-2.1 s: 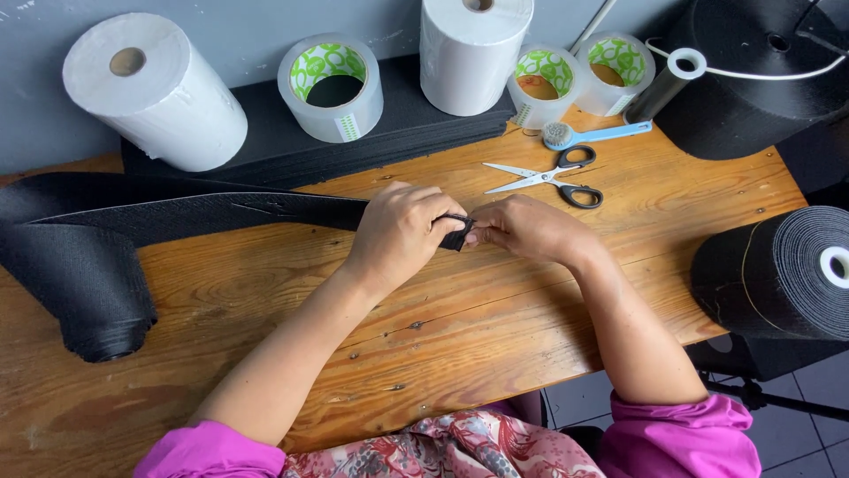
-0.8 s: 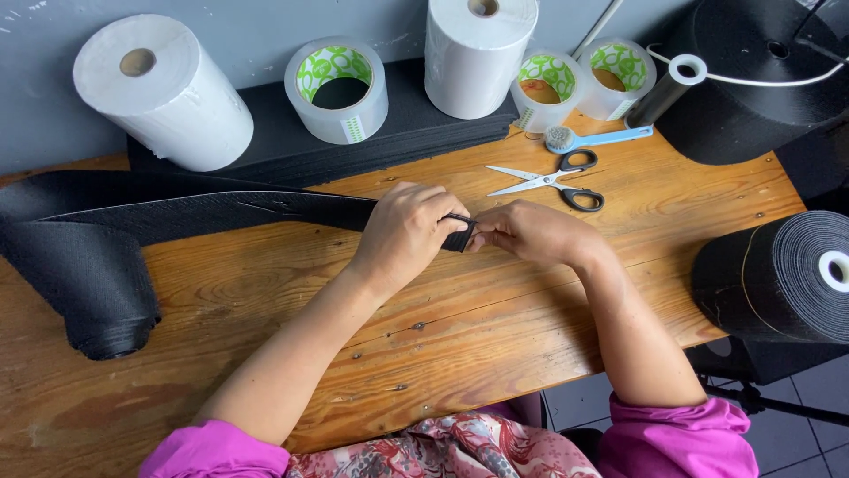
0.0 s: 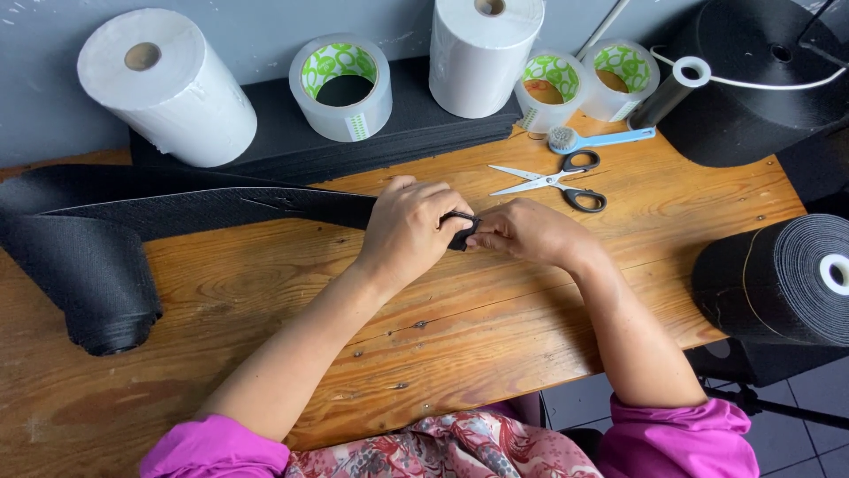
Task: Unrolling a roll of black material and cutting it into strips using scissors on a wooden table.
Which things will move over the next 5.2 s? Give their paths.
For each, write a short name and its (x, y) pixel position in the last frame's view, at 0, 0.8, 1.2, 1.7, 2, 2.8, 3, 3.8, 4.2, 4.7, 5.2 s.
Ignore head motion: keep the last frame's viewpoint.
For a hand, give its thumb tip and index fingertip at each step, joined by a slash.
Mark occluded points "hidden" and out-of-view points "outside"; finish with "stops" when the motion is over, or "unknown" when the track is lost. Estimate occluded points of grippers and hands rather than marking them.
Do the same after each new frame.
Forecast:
long black strip with logo, partly rolled: (237, 204) (241, 203) (239, 203) (235, 204) (217, 209) (263, 215) (284, 207) stops
left hand: (468, 221)/(462, 218) (465, 223)/(461, 222) (466, 221)/(462, 220) (459, 221)/(459, 188) (334, 209)/(334, 187) (90, 227)/(77, 213) (91, 223)/(82, 221) (104, 219)/(87, 222) (101, 224)/(89, 217) stops
right hand: (473, 244)/(476, 246) (477, 249)/(482, 251) (480, 248)/(478, 248) (466, 240)/(475, 248) (474, 228)/(482, 244) (498, 200)/(517, 215) (515, 193)/(520, 207) (506, 198)/(515, 209) (503, 194)/(512, 212) (504, 190)/(518, 206) (504, 190)/(517, 195)

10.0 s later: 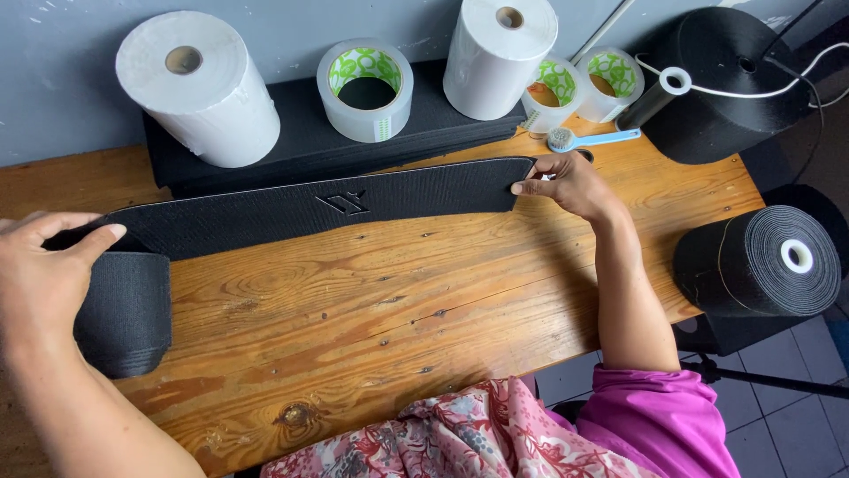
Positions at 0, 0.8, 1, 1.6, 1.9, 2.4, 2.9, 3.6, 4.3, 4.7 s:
long black strip with logo, partly rolled: (305, 210) (310, 212) (310, 213) (310, 213) (309, 212) (312, 216) (313, 217) (311, 231) (311, 223) (311, 223)
left hand: (117, 224)/(102, 217) (120, 229)/(106, 223) (118, 228)/(106, 220) (117, 229)/(103, 222) (119, 227)/(106, 220) (125, 224)/(105, 211) (123, 229)/(106, 216) (119, 260)/(104, 252) (119, 249)/(105, 238) (119, 250)/(104, 240)
right hand: (513, 191)/(528, 194) (514, 191)/(541, 194) (514, 190)/(544, 191) (514, 190)/(546, 192) (515, 190)/(526, 194) (516, 195)/(540, 201) (518, 196)/(537, 201) (516, 196)/(546, 193) (513, 187)/(535, 195) (513, 186)/(536, 195)

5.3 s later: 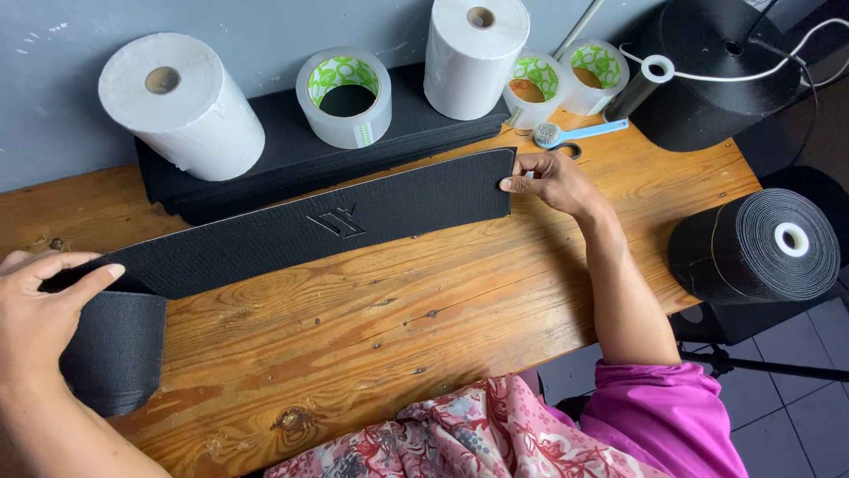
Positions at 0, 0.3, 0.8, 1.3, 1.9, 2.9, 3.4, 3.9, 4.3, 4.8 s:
long black strip with logo, partly rolled: (300, 232) (299, 232) (299, 233) (296, 231) (297, 231) (296, 242) (311, 260) (343, 273) (351, 269) (358, 266)
left hand: (114, 267)/(101, 257) (115, 267)/(101, 260) (115, 268)/(97, 255) (114, 268)/(96, 257) (115, 266)/(98, 258) (108, 271)/(99, 265) (134, 294)/(133, 282) (200, 298)/(200, 292) (222, 290)/(216, 287) (235, 293)/(250, 264)
right hand: (501, 184)/(523, 192) (500, 184)/(524, 193) (500, 183)/(528, 192) (498, 183)/(522, 191) (497, 185)/(517, 194) (503, 192)/(527, 200) (509, 206)/(534, 212) (536, 206)/(568, 202) (541, 208)/(573, 204) (545, 212)/(557, 213)

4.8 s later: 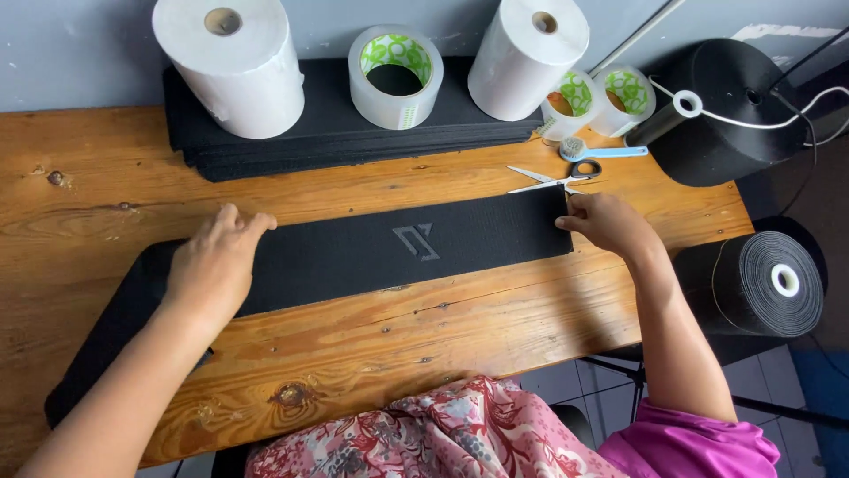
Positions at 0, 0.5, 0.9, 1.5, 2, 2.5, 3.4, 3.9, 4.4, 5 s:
long black strip with logo, partly rolled: (373, 250) (371, 251) (371, 251) (372, 247) (362, 243) (370, 236) stops
clear tape roll with green core: (566, 105) (566, 105) (566, 105) (566, 105) (566, 105) (566, 105) (563, 99) (578, 87) (619, 192) (637, 251)
left hand: (247, 259)/(266, 231) (303, 283)/(293, 235) (310, 284)/(321, 240) (349, 275)/(366, 236) (413, 254)/(406, 220) (513, 254)/(538, 224) stops
right hand: (563, 224)/(573, 226) (563, 232)/(572, 212) (559, 230)/(564, 221) (559, 231)/(564, 222) (556, 230)/(563, 223) (556, 228)/(561, 220) (560, 117)/(571, 89) (586, 109)/(586, 98) (633, 230)/(634, 212) (623, 272)/(634, 270)

